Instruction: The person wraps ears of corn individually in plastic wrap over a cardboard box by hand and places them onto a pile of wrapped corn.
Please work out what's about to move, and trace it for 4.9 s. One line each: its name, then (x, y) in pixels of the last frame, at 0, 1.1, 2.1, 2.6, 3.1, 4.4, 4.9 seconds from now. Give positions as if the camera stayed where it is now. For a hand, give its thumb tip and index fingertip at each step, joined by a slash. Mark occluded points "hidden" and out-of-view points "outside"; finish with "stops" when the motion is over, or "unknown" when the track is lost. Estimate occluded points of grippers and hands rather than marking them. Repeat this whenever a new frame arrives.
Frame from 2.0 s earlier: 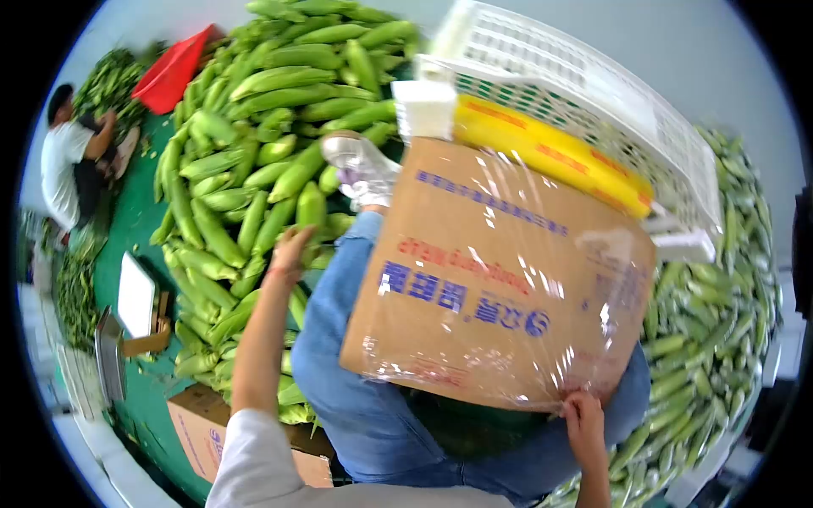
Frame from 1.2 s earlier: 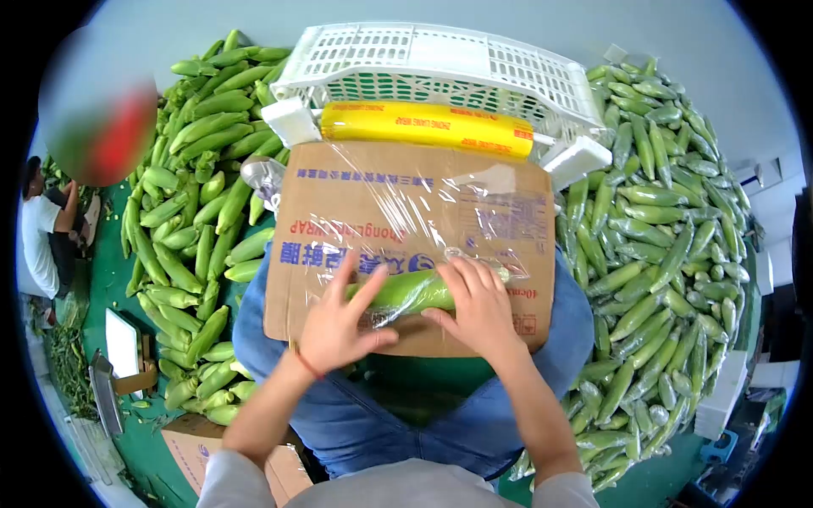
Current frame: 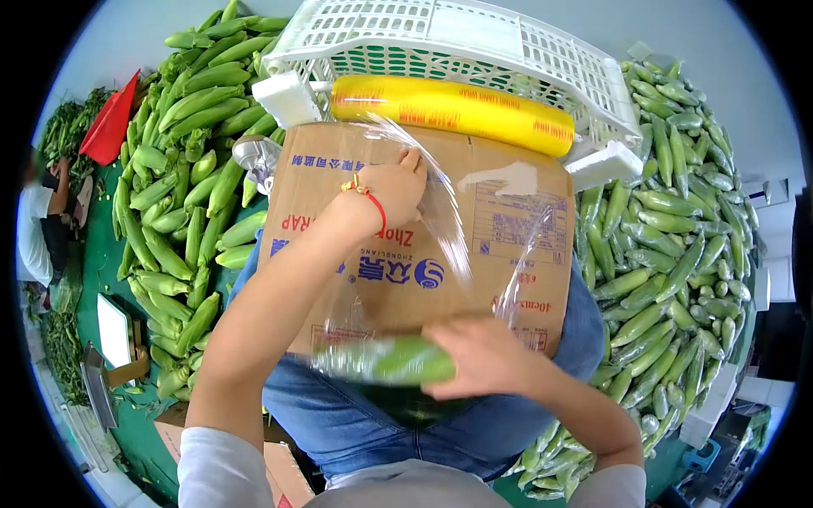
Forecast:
ear of corn: (396, 361) (544, 435) hidden hidden hidden hidden hidden
ear of corn: hidden hidden (234, 257) (234, 257) (248, 262) (413, 300) (435, 345)
clear plastic film: (426, 235) (641, 311) (409, 215) (400, 253) (399, 246) (418, 231) (421, 242)
left hand: (415, 213)/(420, 164) (456, 405)/(468, 394) (299, 240)/(297, 236) (225, 275)/(223, 256) (243, 285)/(234, 255) (369, 361)/(353, 324) (422, 366)/(412, 313)
right hand: (434, 383)/(430, 336) (629, 426)/(640, 367) (523, 285)/(524, 279) (499, 348)/(501, 350) (492, 350)/(495, 349) (455, 305)/(474, 281) (456, 318)/(473, 314)

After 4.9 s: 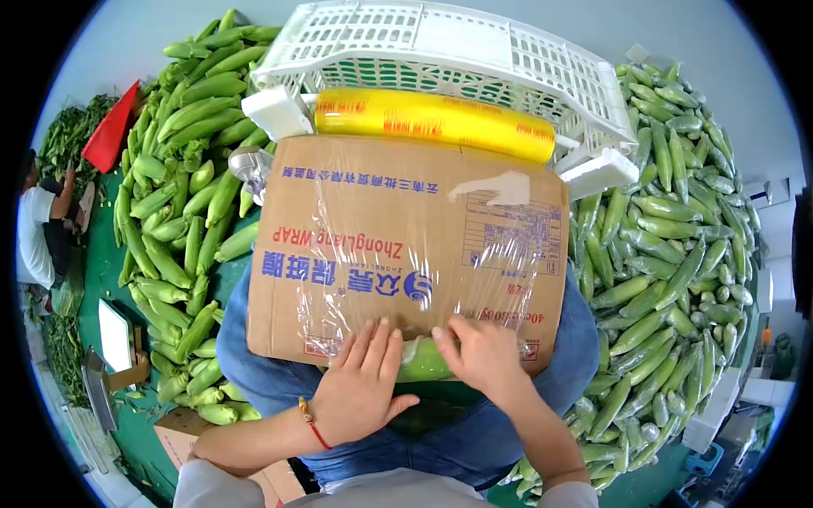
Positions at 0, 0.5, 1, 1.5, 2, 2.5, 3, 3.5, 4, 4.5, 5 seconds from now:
ear of corn: (423, 358) (388, 316) (414, 412) (443, 412) (615, 393) (694, 398) (697, 389) (687, 411) (687, 392) stops
wrapped ear of corn: hidden hidden hidden hidden hidden hidden hidden hidden hidden (659, 404) (592, 446)
clear plastic film: (413, 254) (423, 232) (426, 190) stops
left hand: (409, 379)/(398, 327) (401, 234)/(410, 174) (386, 365)/(393, 313) (357, 365)/(387, 373) (567, 437)/(600, 407) (523, 347)/(541, 315) (482, 307)/(495, 273) (442, 295)/(441, 259) (473, 342)/(485, 312) (428, 339)/(425, 304) (392, 332)/(385, 298)
right hand: (444, 332)/(462, 327) (411, 346)/(412, 301) (433, 385)/(390, 455) (535, 452)/(539, 426) (606, 402)/(605, 383) (702, 399)/(697, 392) (708, 401)/(704, 388) (697, 407)/(693, 414) (686, 392)/(693, 394) (639, 407)/(659, 402) (565, 452)/(591, 446)

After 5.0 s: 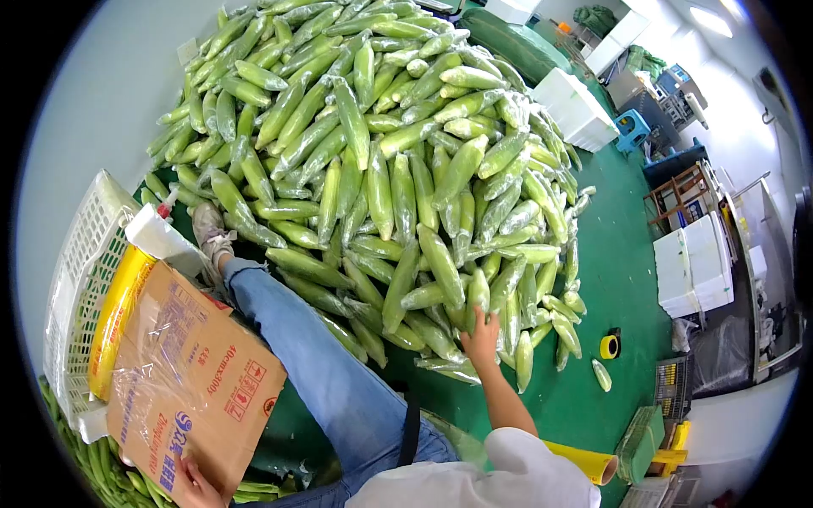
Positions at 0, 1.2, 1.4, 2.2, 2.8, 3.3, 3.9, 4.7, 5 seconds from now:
wrapped ear of corn: (441, 264) (386, 266) (389, 345) (417, 392) stops
wrapped ear of corn: hidden hidden hidden (495, 290) (464, 319) hidden hidden hidden hidden
left hand: (190, 463)/(175, 451) (187, 466)/(175, 452) (189, 468)/(178, 455) (190, 464)/(178, 451) (193, 465)/(181, 450) (195, 471)/(183, 457) (198, 469)/(184, 452) (204, 480)/(190, 466) (189, 479)/(176, 467)
right hand: (466, 331)/(474, 303) (409, 301)/(420, 283) (425, 370)/(428, 346) (465, 323)/(478, 306) (465, 346)/(477, 329) (520, 340)/(541, 346) (514, 341)/(537, 340) (515, 376)/(532, 368) (536, 386)/(547, 388)

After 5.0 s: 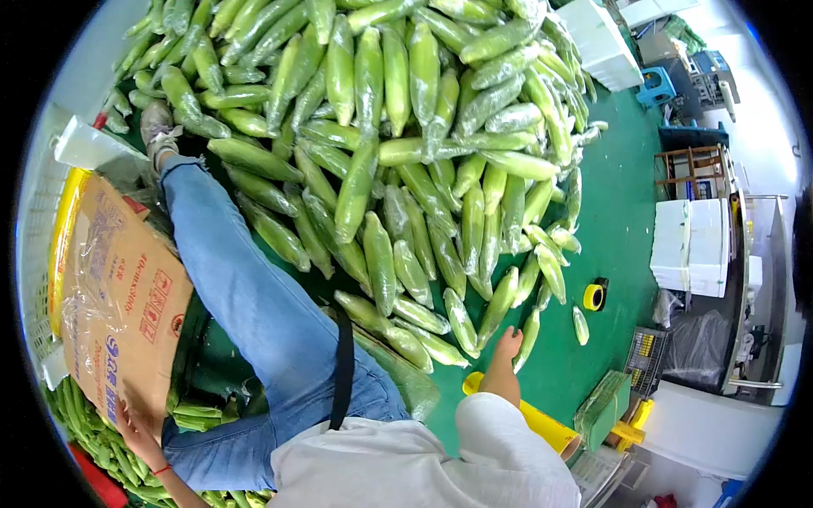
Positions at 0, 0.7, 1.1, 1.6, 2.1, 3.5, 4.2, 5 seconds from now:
ear of corn: hidden hidden hidden hidden hidden (108, 370) (136, 394) (177, 438)
wrapped ear of corn: (527, 338) (514, 339) (510, 317) hidden hidden hidden hidden hidden
yellow roll of plastic wrap: (65, 249) (65, 249) (65, 249) (65, 249) (60, 266) (71, 243) stops
clear plastic film: (95, 286) (95, 286) (95, 286) (95, 286) (132, 339) (106, 336) (110, 333) (104, 309)
left hand: (127, 411)/(117, 399) (142, 469)/(133, 461) (136, 451)/(123, 442) (104, 386)/(89, 380) (154, 456)/(150, 458) (130, 388)/(105, 371) (142, 407)/(116, 395) (81, 340)/(68, 324)
right hand: (508, 325)/(519, 328) (506, 334)/(525, 340) (502, 314)/(506, 327) (137, 336)/(129, 325) (158, 280)/(160, 278) (104, 360)/(100, 343) (120, 366)/(126, 345) (182, 440)/(169, 407)

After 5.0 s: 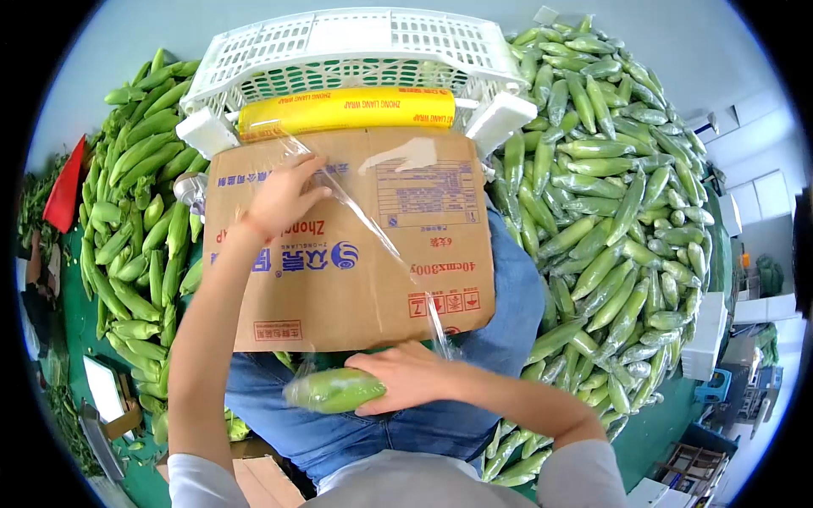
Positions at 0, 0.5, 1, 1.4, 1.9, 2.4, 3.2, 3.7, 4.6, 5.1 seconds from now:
ear of corn: (340, 389) (367, 368) (450, 362) (562, 388) hidden hidden hidden hidden hidden hidden
ear of corn: hidden hidden hidden hidden hidden hidden hidden (103, 268) (319, 265) (343, 256)
clear plastic film: (362, 216) (346, 185) (346, 185) (346, 185) (332, 178) (314, 258) (328, 241) (339, 242) (339, 204) (358, 204)
left hand: (323, 201)/(321, 168) (311, 296)/(317, 284) (394, 392)/(387, 362) (471, 409)/(495, 369) (271, 196)/(269, 182) (218, 349)/(214, 343) (228, 336)/(224, 336) (139, 310)/(119, 280) (269, 236)/(276, 231) (327, 228)/(298, 179)
right hand: (363, 401)/(358, 359) (395, 362)/(356, 368) (509, 309)/(506, 293) (600, 389)/(585, 377) (401, 243)/(395, 220) (450, 319)/(451, 321) (446, 320)/(449, 321) (442, 327)/(444, 323) (358, 250)/(369, 238) (353, 296)/(352, 248)

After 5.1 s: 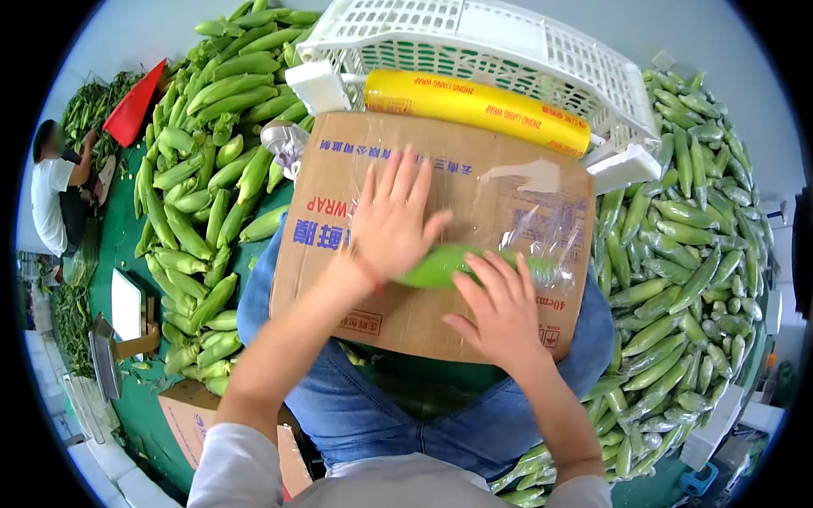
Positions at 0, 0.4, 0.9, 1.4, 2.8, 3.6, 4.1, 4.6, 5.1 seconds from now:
ear of corn: (455, 268) (410, 317) (426, 396) (458, 414) hidden hidden hidden hidden hidden
ear of corn: hidden hidden hidden hidden hidden hidden (399, 291) (430, 269) (453, 308)
yellow roll of plastic wrap: (479, 108) (479, 108) (479, 108) (479, 108) (462, 107) stops
clear plastic film: (470, 210) (458, 224) (456, 188) (456, 188) (418, 247) (425, 243) (449, 235) (437, 213) (444, 230)
left hand: (441, 231)/(424, 170) (443, 194)/(448, 156) (390, 301)/(401, 253) (370, 346)/(395, 343) (265, 312)/(261, 312) (262, 281)/(262, 286) (354, 317)/(376, 281) (392, 331)/(396, 307) (448, 316)/(438, 271)
right hand: (452, 311)/(471, 264) (438, 346)/(442, 298) (447, 364)/(385, 396) (541, 436)/(561, 404) (521, 355)/(521, 357) (505, 357)/(509, 357) (509, 362)/(512, 360) (464, 284)/(486, 258) (463, 292)/(481, 288)

